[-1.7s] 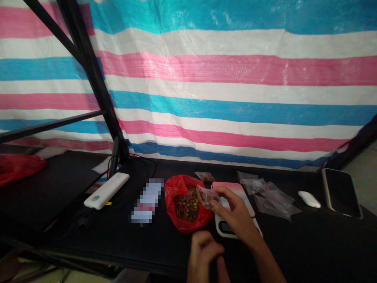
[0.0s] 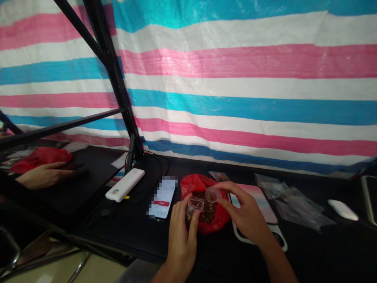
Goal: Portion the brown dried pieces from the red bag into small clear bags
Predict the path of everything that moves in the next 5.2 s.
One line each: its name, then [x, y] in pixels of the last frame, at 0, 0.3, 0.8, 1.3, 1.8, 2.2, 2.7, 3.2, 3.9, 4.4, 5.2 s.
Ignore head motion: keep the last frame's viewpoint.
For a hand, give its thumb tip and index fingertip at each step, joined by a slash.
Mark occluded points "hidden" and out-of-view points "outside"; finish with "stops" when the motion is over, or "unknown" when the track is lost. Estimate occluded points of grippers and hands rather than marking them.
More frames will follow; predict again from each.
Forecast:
small clear zip bag: [194, 208] [205, 210] [203, 208] [202, 205] [245, 199] [244, 199] [244, 199] [244, 199] [221, 207] [211, 208] [213, 211]
left hand: [194, 211]/[192, 197] [207, 216]/[203, 196] [203, 212]/[197, 196] [201, 207]/[195, 190] [215, 220]/[214, 200] [223, 244]/[239, 251] [229, 263]/[239, 278] [227, 255]/[241, 272] [214, 201]/[214, 209] [204, 198]/[206, 202] [212, 204]/[212, 206]
right hand: [217, 196]/[212, 189] [221, 201]/[208, 200] [221, 196]/[212, 192] [210, 206]/[208, 206] [261, 192]/[257, 191] [271, 190]/[263, 188] [268, 191]/[261, 189] [260, 191]/[256, 189] [226, 196]/[227, 192] [219, 201]/[219, 187] [215, 201]/[216, 185]

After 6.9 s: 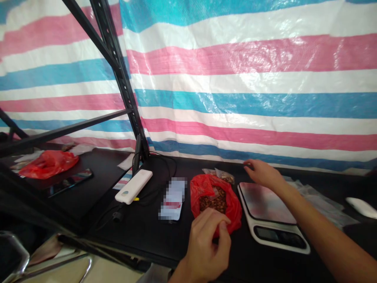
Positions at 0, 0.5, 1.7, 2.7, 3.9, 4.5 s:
small clear zip bag: hidden [281, 186] [212, 249] hidden [208, 204] [202, 200]
left hand: [221, 223]/[231, 229] [229, 226]/[238, 231] [214, 242]/[212, 241] unknown
right hand: [244, 167]/[242, 165] [268, 168]/[265, 157] [219, 193]/[214, 195] [219, 202]/[212, 194] [226, 199]/[209, 189] [226, 196]/[215, 188]

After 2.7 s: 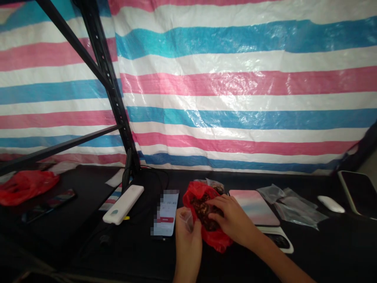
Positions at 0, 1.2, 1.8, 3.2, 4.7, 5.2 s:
small clear zip bag: hidden [201, 215] [195, 211] [196, 211] [198, 226] [190, 220]
right hand: [211, 212]/[204, 205] [217, 208]/[201, 200] [218, 206]/[208, 198] [209, 206]/[196, 199] [218, 217]/[204, 210] [211, 212]/[203, 205]

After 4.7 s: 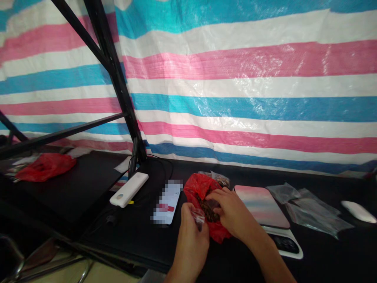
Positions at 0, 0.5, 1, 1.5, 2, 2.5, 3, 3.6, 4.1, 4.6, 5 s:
small clear zip bag: [198, 218] [190, 210] [189, 208] [197, 208] [197, 211] [206, 237] [197, 226] [190, 217] [192, 215] [192, 212] [195, 214]
small clear plastic scoop cup: [213, 204] [210, 202] [213, 199] [207, 200] [202, 204] [217, 201] [218, 210] [212, 206] [214, 203] [213, 199] [203, 206]
left hand: [204, 219]/[199, 212] [198, 214]/[192, 206] [199, 208]/[194, 200] [204, 205]/[197, 193] [203, 206]/[199, 196] [213, 228]/[205, 229] [212, 224]/[197, 216] [205, 214]/[192, 209] [207, 213]/[197, 209] [203, 205]/[196, 197] [205, 207]/[201, 204]
right hand: [220, 210]/[206, 202] [213, 205]/[205, 197] [213, 203]/[205, 193] [214, 205]/[203, 193] [210, 202]/[193, 197] [224, 205]/[208, 198] [225, 217]/[213, 212] [217, 211]/[208, 203] [214, 207]/[204, 199] [217, 202]/[209, 195] [208, 209]/[196, 199]

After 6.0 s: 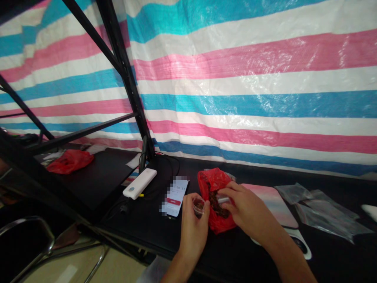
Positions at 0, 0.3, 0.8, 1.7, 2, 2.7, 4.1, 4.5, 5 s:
small clear zip bag: [199, 208] [200, 207] [195, 205] [201, 206] [201, 206] [202, 206] [201, 203] [233, 211] [230, 217]
small clear plastic scoop cup: [223, 200] [222, 195] [218, 197] [210, 198] [210, 201] [212, 200] hidden hidden hidden
left hand: [205, 201]/[202, 200] [210, 205]/[204, 202] [208, 208]/[200, 202] [210, 200]/[205, 199] [210, 202]/[204, 197] [210, 202]/[204, 198] [209, 204]/[197, 189] [235, 221]/[220, 200] [230, 218]/[228, 211]
right hand: [225, 202]/[214, 195] [227, 200]/[217, 192] [219, 198]/[213, 192] [215, 201]/[205, 193] [216, 203]/[203, 197] [215, 203]/[206, 198] [216, 202]/[212, 206] [229, 192]/[223, 185] [224, 200]/[217, 198]

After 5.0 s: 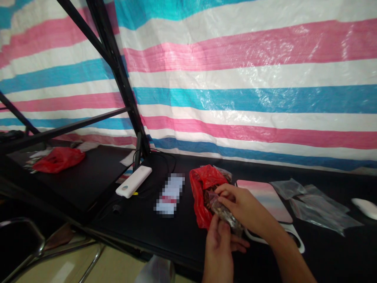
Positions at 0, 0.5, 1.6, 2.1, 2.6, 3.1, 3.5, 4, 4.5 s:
small clear zip bag: [226, 214] [221, 207] [258, 201] [258, 201] [254, 197] [252, 195] [228, 194] [231, 196] [265, 200]
left hand: [226, 216]/[224, 208] [226, 226]/[213, 199] [229, 230]/[242, 231] [229, 231]/[242, 233] [234, 238]/[248, 243] [231, 237]/[245, 242] stops
right hand: [221, 197]/[213, 195] [224, 196]/[220, 191] [267, 183]/[262, 179] [271, 183]/[263, 181] [247, 189]/[256, 184] [250, 192]/[251, 182] [238, 200]/[221, 188] [236, 200]/[222, 188] [268, 192]/[265, 180]

